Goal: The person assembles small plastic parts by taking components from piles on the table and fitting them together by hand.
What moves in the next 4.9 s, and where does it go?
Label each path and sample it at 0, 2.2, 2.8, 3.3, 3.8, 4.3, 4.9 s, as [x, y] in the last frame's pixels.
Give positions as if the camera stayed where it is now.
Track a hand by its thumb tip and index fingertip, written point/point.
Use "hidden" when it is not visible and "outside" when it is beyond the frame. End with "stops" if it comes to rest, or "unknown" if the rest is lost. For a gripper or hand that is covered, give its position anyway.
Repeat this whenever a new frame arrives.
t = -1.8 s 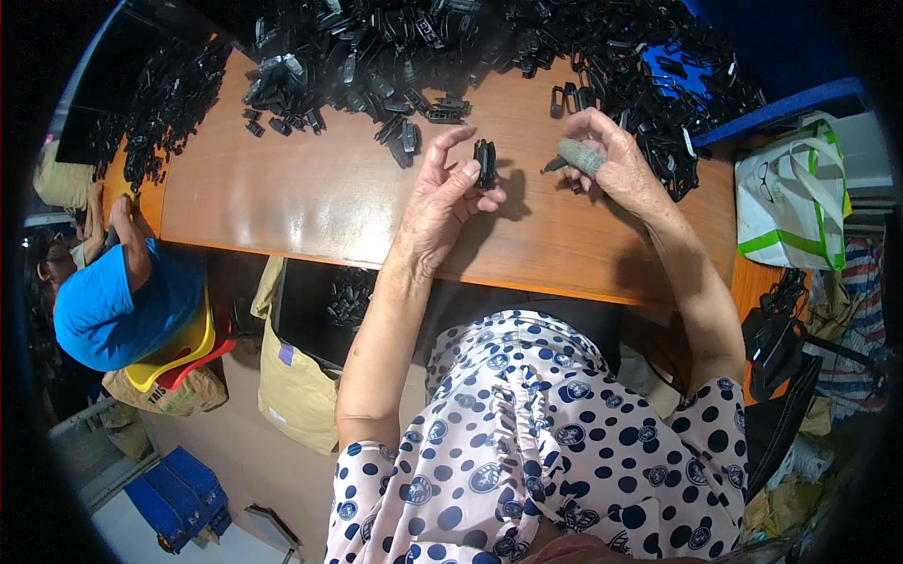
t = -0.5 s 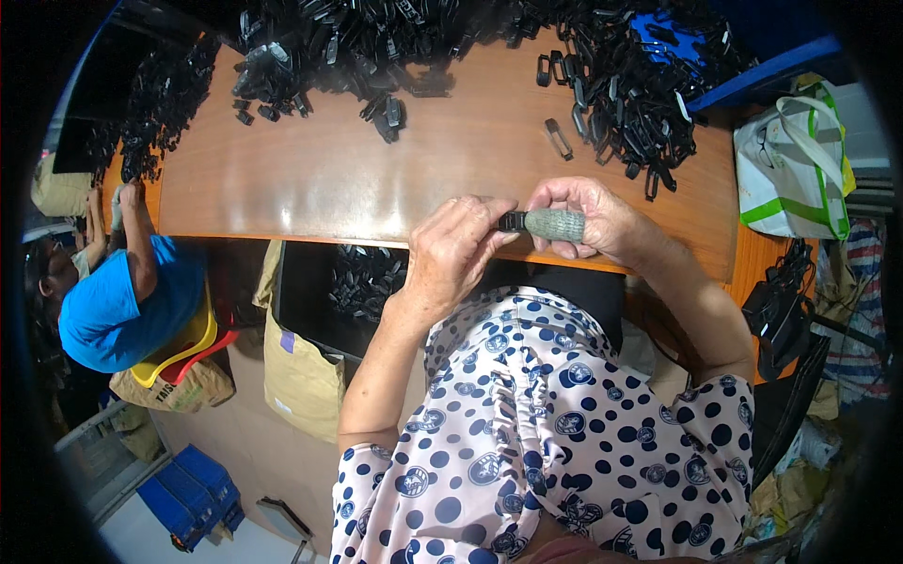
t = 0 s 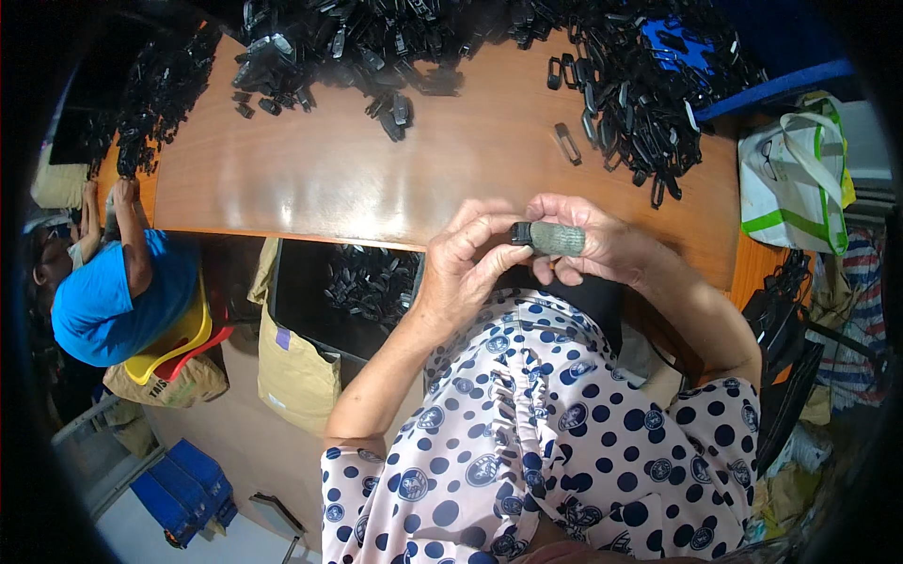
black plastic clip body: [402, 110] [529, 204] [520, 241] [495, 182] hidden hidden hidden
black plastic loop: [567, 142] [554, 202] [534, 243] [506, 199] hidden hidden hidden
black plastic clip body: [392, 127] [392, 127] [392, 127] [392, 127] [387, 125] [450, 161] [515, 205]
black plastic loop: [555, 72] [555, 72] [555, 72] [555, 72] [558, 64] [512, 120] [553, 205]
left hand: [528, 256]/[526, 233] [528, 215]/[523, 187] [525, 257]/[520, 236] [495, 202]/[503, 180] [385, 133]/[370, 135] [456, 180]/[450, 158] [519, 222]/[512, 199]
right hand: [535, 231]/[519, 228] [581, 205]/[570, 190] [553, 248]/[549, 249] [507, 203]/[485, 215] [550, 73]/[574, 69] [518, 133]/[525, 130] [548, 224]/[546, 193]

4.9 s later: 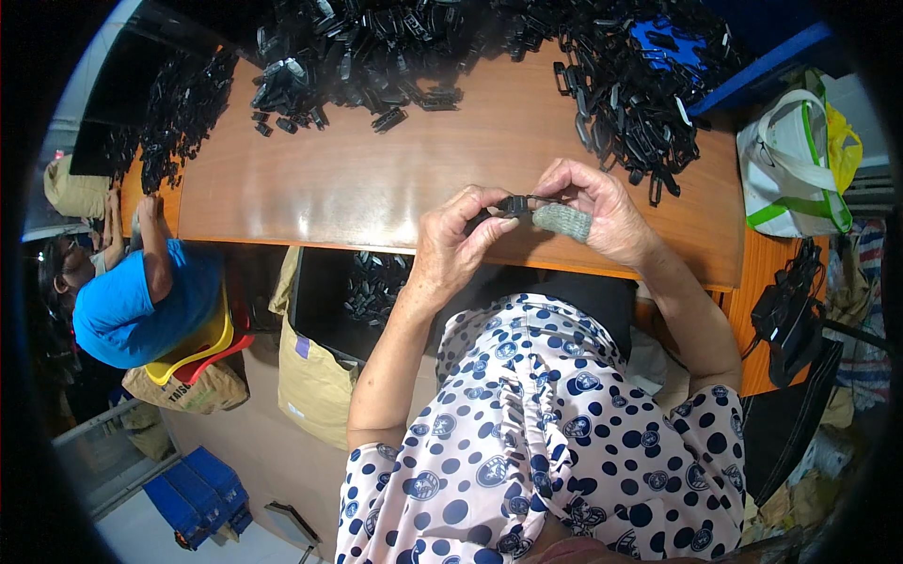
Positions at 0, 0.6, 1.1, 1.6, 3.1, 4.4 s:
black plastic clip body: [509, 207] [503, 254] [452, 259] hidden hidden hidden
black plastic loop: [539, 203] [515, 253] [458, 266] hidden hidden hidden
black plastic clip body: [388, 120] [388, 120] [388, 120] [388, 120] [516, 190] [502, 189]
black plastic loop: [562, 78] [562, 78] [562, 78] [562, 78] [555, 184] [514, 201]
left hand: [512, 223]/[506, 202] [510, 267]/[500, 248] [455, 266]/[467, 252] [379, 305]/[368, 287] [516, 206]/[512, 180] [504, 188]/[522, 182]
right hand: [538, 222]/[535, 193] [529, 249]/[530, 241] [464, 277]/[461, 294] [484, 186]/[495, 178] [576, 189]/[567, 168] [518, 206]/[505, 225]

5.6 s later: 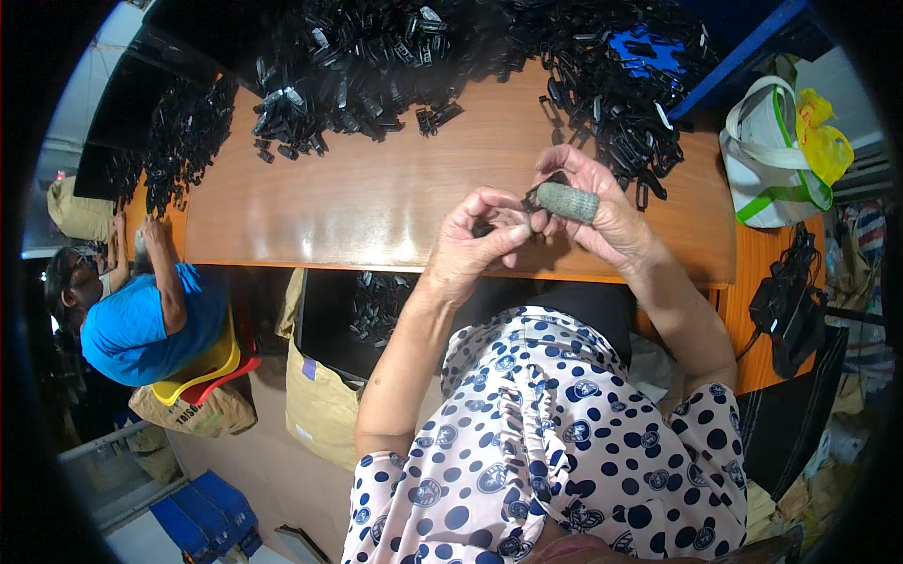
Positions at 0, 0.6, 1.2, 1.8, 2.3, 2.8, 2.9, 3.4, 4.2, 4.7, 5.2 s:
black plastic clip body: [483, 228] hidden hidden [488, 275] [488, 255] [480, 244] [476, 238] [488, 239] [494, 258] [449, 292] [362, 329]
black plastic loop: [533, 196] [540, 172] [536, 177] [531, 244] [509, 243] [504, 226] [505, 225] [503, 229] [507, 255] [456, 292] [369, 330]
left hand: [525, 228]/[519, 203] [530, 320]/[558, 295] [537, 272]/[543, 247] [480, 281]/[493, 253] [497, 269]/[495, 247] [502, 256]/[485, 237] [501, 255]/[484, 230] [495, 249]/[484, 234] [494, 270]/[490, 251] [448, 303]/[440, 289] [358, 330]/[384, 318]
right hand: [555, 191]/[543, 164] [558, 169]/[553, 160] [557, 176]/[549, 163] [551, 241]/[542, 226] [531, 237]/[523, 225] [523, 219]/[517, 210] [521, 218]/[517, 209] [515, 226]/[513, 218] [519, 250]/[515, 240] [450, 284]/[444, 294] [374, 336]/[368, 339]

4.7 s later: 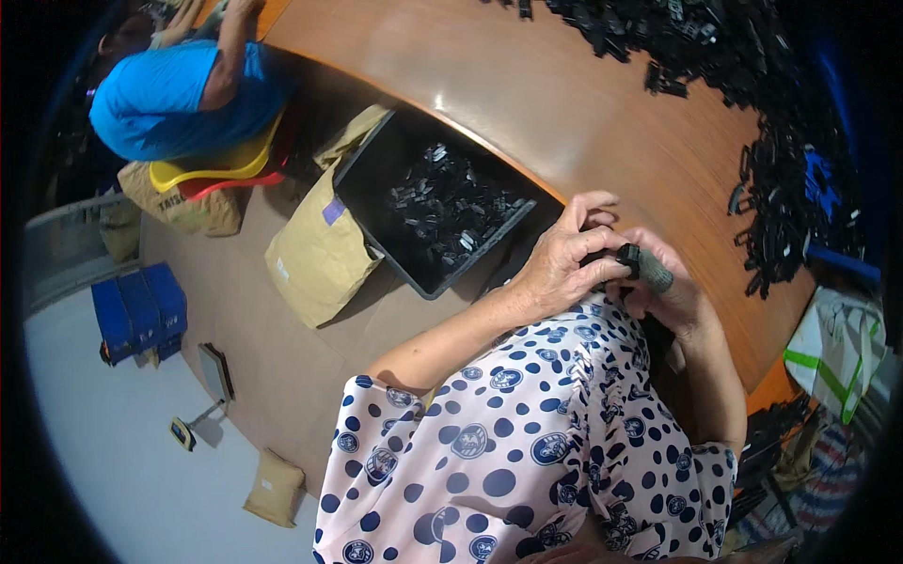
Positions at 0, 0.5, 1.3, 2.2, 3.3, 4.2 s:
black plastic clip body: [626, 257] [524, 237] hidden hidden hidden hidden
black plastic loop: [634, 262] [531, 244] hidden hidden hidden hidden
black plastic clip body: hidden hidden [665, 74] [721, 214] [703, 231] hidden
black plastic loop: hidden hidden [761, 172] [754, 235] [709, 237] hidden
left hand: [618, 267]/[622, 249] [537, 242]/[553, 240] [668, 89]/[667, 65] [715, 228]/[721, 207] [696, 241]/[698, 229] [682, 99]/[684, 86]
right hand: [634, 252]/[614, 253] [534, 254]/[510, 248] [758, 210]/[758, 201] [764, 251]/[763, 238] [722, 246]/[709, 230] [753, 226]/[759, 208]

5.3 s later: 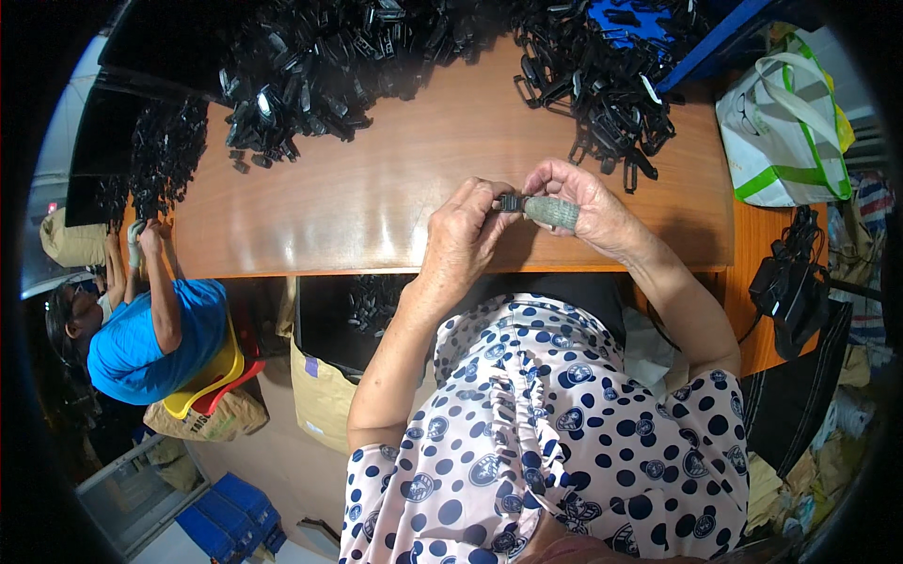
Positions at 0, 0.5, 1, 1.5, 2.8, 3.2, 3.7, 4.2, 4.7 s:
black plastic clip body: [508, 203] [512, 228] [486, 184] hidden hidden hidden hidden hidden hidden
black plastic loop: [526, 203] [522, 224] [491, 181] hidden hidden hidden hidden hidden hidden
black plastic clip body: hidden hidden hidden [436, 73] [471, 193] [483, 204] [504, 211] [514, 234] [474, 263]
black plastic loop: hidden hidden hidden hidden [516, 170] [509, 204] [517, 209] [524, 230] [485, 262]
left hand: [510, 215]/[508, 194] [517, 240]/[516, 220] [494, 199]/[500, 178] [456, 69]/[455, 66] [501, 201]/[474, 194] [505, 217]/[477, 210] [502, 224]/[488, 215] [519, 249]/[511, 231] [478, 279]/[473, 258]
right hand: [535, 205]/[525, 193] [536, 226]/[531, 219] [515, 184]/[479, 219] [520, 122]/[520, 94] [530, 184]/[514, 169] [526, 205]/[514, 195] [529, 210]/[515, 204] [541, 232]/[523, 217] [492, 268]/[480, 255]

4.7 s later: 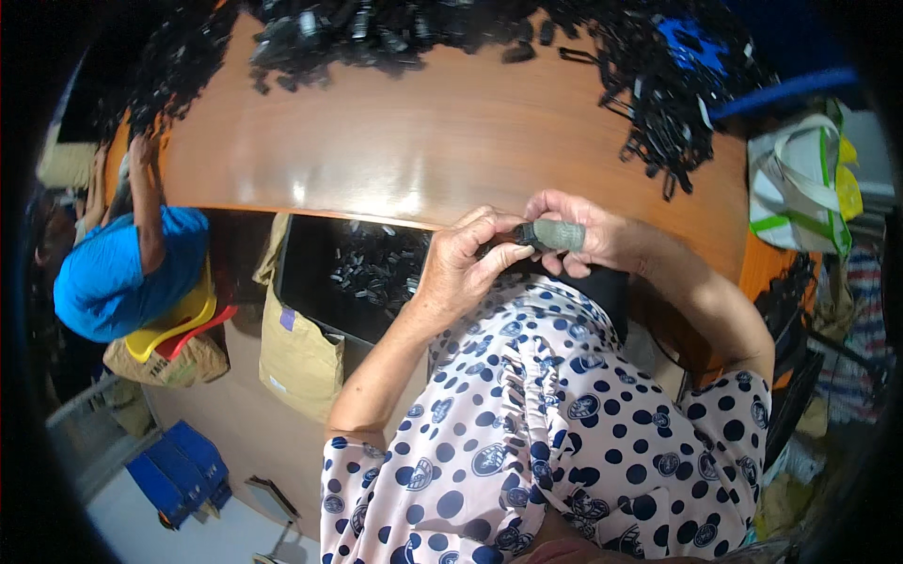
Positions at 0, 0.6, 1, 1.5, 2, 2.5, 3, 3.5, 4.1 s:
black plastic clip body: [523, 234] [335, 283] hidden hidden hidden hidden hidden hidden hidden
black plastic loop: [535, 235] [344, 285] hidden hidden hidden hidden hidden hidden hidden
heap of black plastic clip bodies: [381, 31] [381, 31] [381, 31] [403, 6] [394, 23] [411, 49] [397, 41] [431, 46] [420, 47]
left hand: [525, 251]/[526, 228] [345, 290]/[348, 270] [291, 123]/[271, 97] [283, 35]/[278, 32] [342, 32]/[333, 32] [379, 44]/[352, 38] [399, 94]/[364, 81] [397, 127]/[370, 114] [471, 160]/[457, 153]
right hand: [544, 243]/[525, 228] [351, 298]/[362, 297] [491, 114]/[501, 86] outside [431, 9]/outside [469, 42]/[462, 16] [507, 103]/[490, 63] [623, 110]/[622, 86] [647, 105]/[642, 77]

